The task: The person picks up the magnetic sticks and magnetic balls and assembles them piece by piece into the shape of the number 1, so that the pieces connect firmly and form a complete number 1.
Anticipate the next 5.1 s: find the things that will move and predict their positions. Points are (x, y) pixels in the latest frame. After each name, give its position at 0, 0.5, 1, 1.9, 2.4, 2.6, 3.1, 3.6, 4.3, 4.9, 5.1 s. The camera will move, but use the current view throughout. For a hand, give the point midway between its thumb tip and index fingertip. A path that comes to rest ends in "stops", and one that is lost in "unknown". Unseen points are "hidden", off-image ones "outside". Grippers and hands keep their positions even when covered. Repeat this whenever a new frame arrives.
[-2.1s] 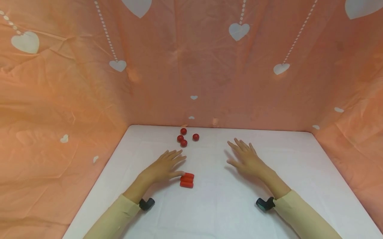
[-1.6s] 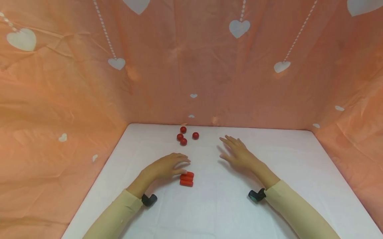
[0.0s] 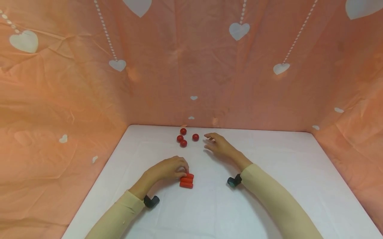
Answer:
red magnetic stick: (189, 176) (190, 174) (192, 170) (191, 169) (191, 166) (192, 165) (195, 162) (196, 160) (201, 158) stops
red magnetic ball: (196, 137) (196, 137) (196, 137) (196, 137) (198, 138) (199, 138) (199, 138) (200, 140) (206, 145) (207, 148) (207, 150)
left hand: (184, 176) (186, 174) (188, 171) (188, 171) (189, 169) (190, 168) (193, 166) (194, 163) (199, 161) (202, 162) (202, 162)
right hand: (203, 141) (201, 139) (198, 138) (193, 138) (195, 138) (196, 139) (196, 139) (198, 141) (204, 146) (206, 149) (205, 150)

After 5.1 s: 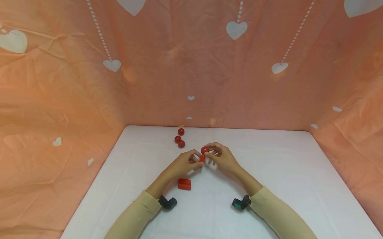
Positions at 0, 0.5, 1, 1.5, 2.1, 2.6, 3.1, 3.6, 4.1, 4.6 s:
red magnetic stick: (202, 160) (204, 160) (205, 162) (207, 163) stops
red magnetic ball: (181, 144) (181, 144) (181, 144) (181, 144) (181, 144) (181, 144) (182, 144) (183, 146) (186, 149) (190, 154)
left hand: (200, 163) (202, 163) (198, 160) (186, 152) (180, 145) (180, 143) (180, 145) (182, 147) (185, 149) (189, 156)

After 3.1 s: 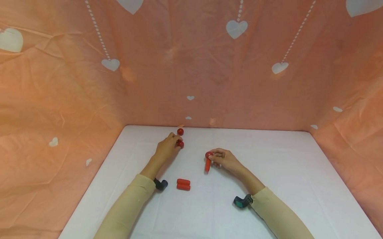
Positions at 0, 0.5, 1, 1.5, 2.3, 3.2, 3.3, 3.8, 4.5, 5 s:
red magnetic ball: (181, 144) (182, 146) (186, 149) (189, 154) (194, 162) (199, 169) (199, 169) (201, 172) (203, 172) (204, 172)
left hand: (179, 145) (181, 147) (184, 149) (188, 156) (193, 164) (196, 170) (196, 170) (198, 173) stops

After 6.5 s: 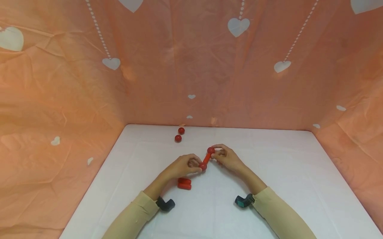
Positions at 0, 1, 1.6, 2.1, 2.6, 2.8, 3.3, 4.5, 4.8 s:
red magnetic stick: (207, 159) (205, 158) (205, 158) (205, 159) (206, 157) (207, 156) (207, 155) (210, 152) (210, 152)
red magnetic ball: (203, 166) (202, 164) (202, 164) (202, 163) (204, 163) (204, 162) (205, 161) (208, 159) (208, 159)
left hand: (200, 167) (198, 166) (198, 165) (198, 165) (195, 165) (194, 167) (187, 174) (183, 182) (183, 182)
right hand: (210, 152) (204, 160) (202, 164) (202, 165) (202, 164) (202, 163) (203, 163) (206, 160) (206, 159)

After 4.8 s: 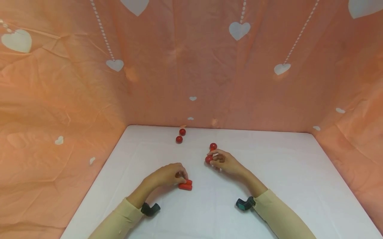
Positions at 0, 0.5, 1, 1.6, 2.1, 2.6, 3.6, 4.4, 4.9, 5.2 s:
red magnetic stick: (186, 182) (186, 180) (189, 174) (193, 169) (196, 167) (200, 166) (205, 168) stops
left hand: (183, 182) (184, 181) (186, 176) (191, 171) (194, 170) (198, 169) (203, 170) stops

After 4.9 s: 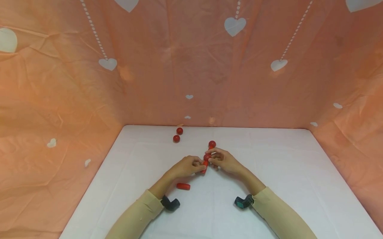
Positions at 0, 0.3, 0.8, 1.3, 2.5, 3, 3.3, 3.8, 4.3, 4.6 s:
red magnetic ball: (177, 139) (177, 139) (177, 139) (177, 139) (177, 139) (176, 138) (177, 140) (182, 143) (187, 150) (189, 153)
left hand: (203, 168) (203, 168) (201, 167) (189, 156) (173, 137) (173, 138) (175, 140) (180, 143) (184, 151) (186, 155)

